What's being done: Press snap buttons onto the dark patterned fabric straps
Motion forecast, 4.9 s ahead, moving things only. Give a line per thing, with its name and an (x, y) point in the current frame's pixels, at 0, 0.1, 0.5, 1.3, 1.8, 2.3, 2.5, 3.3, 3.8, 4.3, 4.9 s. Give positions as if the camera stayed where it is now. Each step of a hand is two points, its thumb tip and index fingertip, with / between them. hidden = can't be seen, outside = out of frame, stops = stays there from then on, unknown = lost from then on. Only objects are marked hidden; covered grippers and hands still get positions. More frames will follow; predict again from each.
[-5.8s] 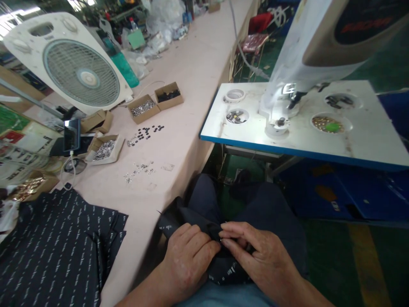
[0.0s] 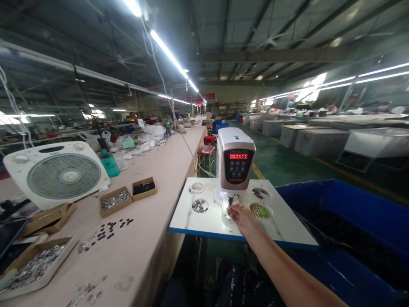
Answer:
dark patterned fabric piece: hidden hidden hidden (231, 294) (231, 258) (226, 249) (226, 250) (229, 246) (228, 244) (230, 245) (230, 248)
right hand: (228, 202)/(235, 204) (229, 202)/(235, 204) (231, 201)/(234, 202) (240, 282)/(241, 278) (235, 216)/(235, 223) (232, 207)/(231, 210) (232, 207)/(231, 209) (233, 209)/(230, 207) (235, 208)/(230, 207) (235, 207)/(230, 208) (235, 206)/(232, 210)

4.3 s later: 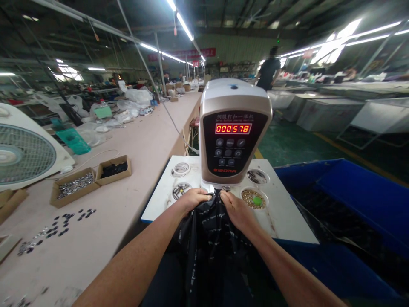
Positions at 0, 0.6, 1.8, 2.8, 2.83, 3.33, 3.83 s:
dark patterned fabric piece: (212, 240) (212, 244) (210, 246) (212, 258) (211, 258) (210, 271) outside
left hand: (214, 200)/(209, 198) (211, 199)/(209, 198) (211, 202)/(214, 195) (207, 207)/(206, 195) (206, 207)/(205, 195) (202, 224)/(205, 214) outside
right hand: (223, 195)/(217, 196) (223, 195)/(220, 198) (218, 199)/(215, 196) (218, 204)/(215, 198) (218, 205)/(214, 198) (212, 227)/(211, 213) outside

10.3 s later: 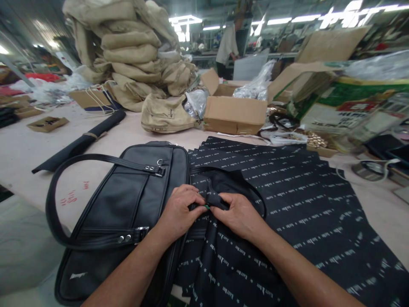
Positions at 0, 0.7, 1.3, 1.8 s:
dark patterned fabric piece: (227, 260) (230, 264) (230, 266) (219, 269)
right hand: (214, 208)/(216, 213) (215, 211)/(220, 218) (209, 204)/(214, 213) (204, 198)/(215, 210)

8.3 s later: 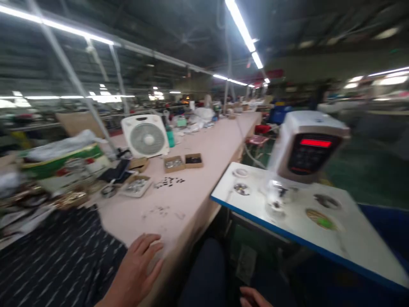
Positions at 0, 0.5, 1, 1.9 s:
dark patterned fabric piece: (54, 260) outside outside (199, 264)
left hand: (158, 257)/(162, 247) (53, 287)/(46, 277) (64, 283)/(64, 262) (197, 232)/(189, 200)

